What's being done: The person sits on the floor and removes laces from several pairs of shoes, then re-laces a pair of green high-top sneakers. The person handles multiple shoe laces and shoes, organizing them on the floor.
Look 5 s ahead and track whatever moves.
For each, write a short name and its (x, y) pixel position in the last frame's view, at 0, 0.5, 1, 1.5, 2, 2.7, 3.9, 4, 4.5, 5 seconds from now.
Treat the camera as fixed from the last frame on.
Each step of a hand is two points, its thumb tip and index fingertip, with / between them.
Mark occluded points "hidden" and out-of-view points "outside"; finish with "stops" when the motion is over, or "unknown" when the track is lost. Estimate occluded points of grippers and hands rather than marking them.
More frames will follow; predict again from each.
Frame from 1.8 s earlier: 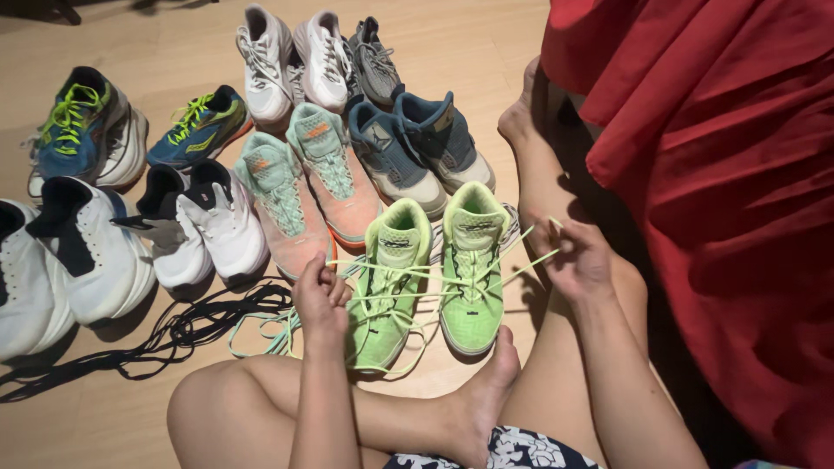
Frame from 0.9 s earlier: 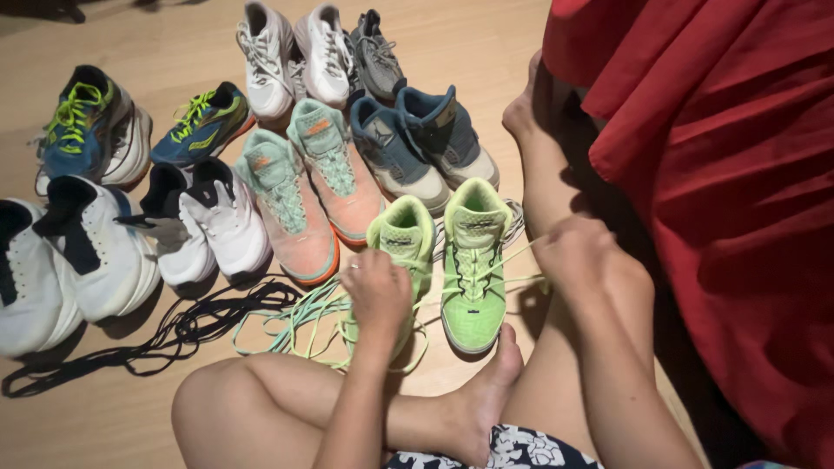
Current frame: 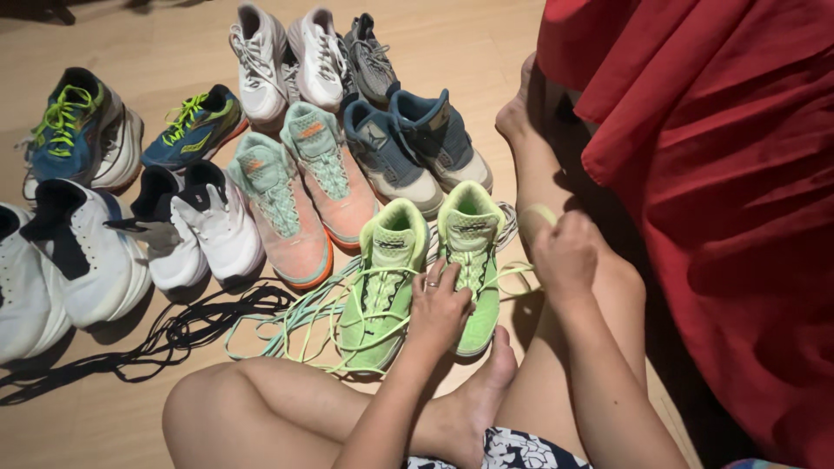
neon green shoelace: (511, 271) (471, 275) (475, 285) (475, 291) (466, 291) (460, 289) (453, 277) (450, 275) (472, 258) (450, 268)
left hand: (470, 305)/(465, 296) (469, 302)/(467, 295) (470, 303)/(470, 300) (475, 301)/(463, 301) (458, 307)/(441, 297) (426, 266)/(436, 280) (474, 290)/(480, 289) (473, 286)/(478, 281) (471, 314)/(483, 305) (468, 304)/(473, 303)
right hand: (549, 224)/(558, 225) (485, 244)/(485, 207) (489, 230)/(493, 211) (489, 235)/(491, 216) (490, 235)/(492, 218) (492, 276)/(489, 244) (466, 298)/(468, 294) (471, 299)/(468, 296) (478, 290)/(482, 306) (473, 305)/(471, 298)

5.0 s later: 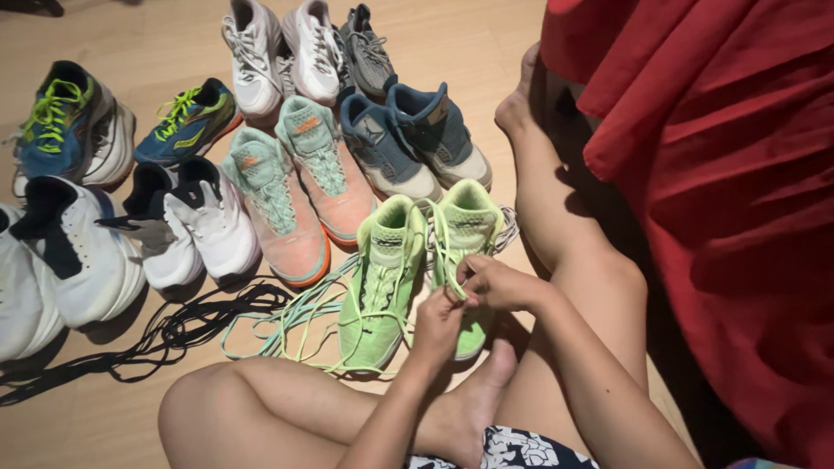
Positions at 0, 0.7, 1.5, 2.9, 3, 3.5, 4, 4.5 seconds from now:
neon green shoelace: (450, 267) (460, 273) (460, 273) (447, 235) (434, 258) (437, 259) (427, 277) (451, 320)
neon green shoelace: (360, 326) (360, 326) (360, 326) (360, 326) (360, 326) (360, 326) (363, 319) (382, 326)
left hand: (468, 304)/(473, 303) (458, 314)/(446, 290) (458, 302)/(451, 296) (434, 304)/(417, 317) (450, 324)/(434, 337) (413, 296)/(409, 295) (413, 281)/(411, 287) (361, 286)/(364, 275)
right hand: (473, 305)/(471, 298) (481, 307)/(478, 291) (479, 308)/(475, 289) (479, 214)/(460, 224) (466, 237)/(460, 253) (455, 264)/(460, 263) (452, 318)/(448, 310) (445, 328)/(439, 309)

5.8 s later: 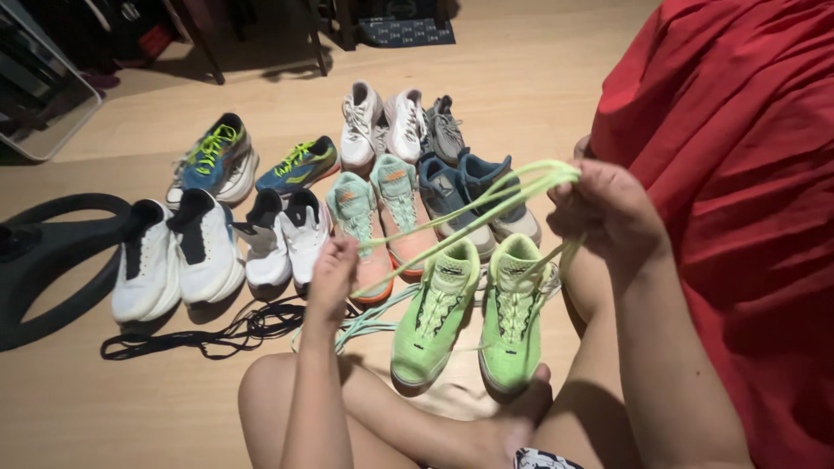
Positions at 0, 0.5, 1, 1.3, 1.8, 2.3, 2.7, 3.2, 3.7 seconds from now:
neon green shoelace: (476, 208) (460, 298) (469, 233) (490, 203) (400, 266) (474, 230) (455, 258) (496, 304) (477, 308)
neon green shoelace: (463, 227) (453, 304) (464, 237) (487, 209) (400, 274) (475, 237) (455, 263) (497, 310) (477, 318)
left hand: (353, 246)/(355, 249) (366, 264)/(369, 264) (431, 266)/(426, 268) (408, 241)/(417, 249) (305, 211)/(330, 219) (371, 294)/(371, 304) (474, 272)/(467, 244) (454, 309)/(454, 301) (448, 294)/(448, 273)
right hand: (589, 175)/(570, 198) (517, 295)/(516, 293) (515, 213)/(521, 223) (580, 192)/(572, 212) (444, 348)/(440, 322) (545, 197)/(534, 211) (451, 242)/(441, 249) (535, 300)/(535, 296) (505, 291)/(502, 271)

